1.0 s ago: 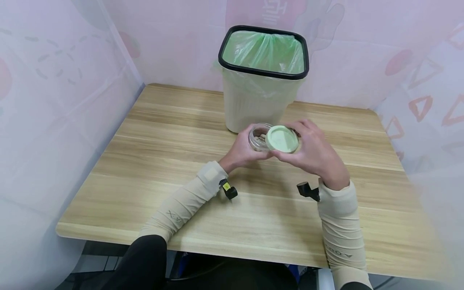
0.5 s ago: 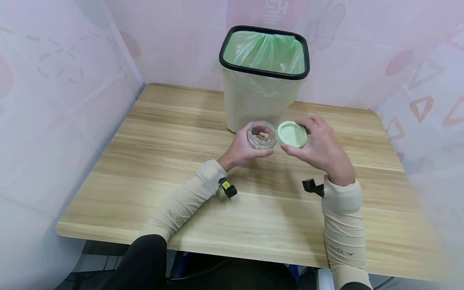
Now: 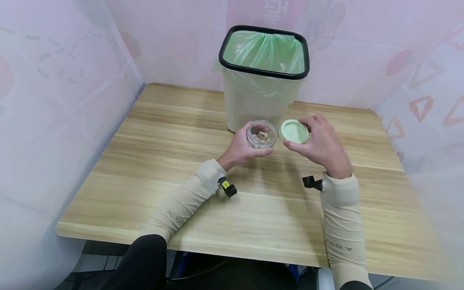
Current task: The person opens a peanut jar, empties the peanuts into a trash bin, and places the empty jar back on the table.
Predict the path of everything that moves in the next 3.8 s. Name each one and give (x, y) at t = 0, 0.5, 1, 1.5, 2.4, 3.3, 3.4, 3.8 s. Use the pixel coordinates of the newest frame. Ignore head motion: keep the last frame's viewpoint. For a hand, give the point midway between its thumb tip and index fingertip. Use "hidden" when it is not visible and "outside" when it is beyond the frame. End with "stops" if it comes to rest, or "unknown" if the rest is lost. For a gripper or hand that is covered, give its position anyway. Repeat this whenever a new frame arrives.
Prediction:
clear peanut jar: (262, 135) (261, 135) (262, 135) (261, 134) (262, 136) (238, 127) (234, 124) (218, 117)
light green jar lid: (294, 132) (286, 138) (280, 146) (279, 148) stops
left hand: (262, 138) (263, 137) (262, 138) (261, 137) (262, 139) (240, 129) (236, 127) (221, 119)
right hand: (284, 134) (276, 140) (272, 147) (271, 151) (271, 143) (287, 120) (289, 117) (301, 99)

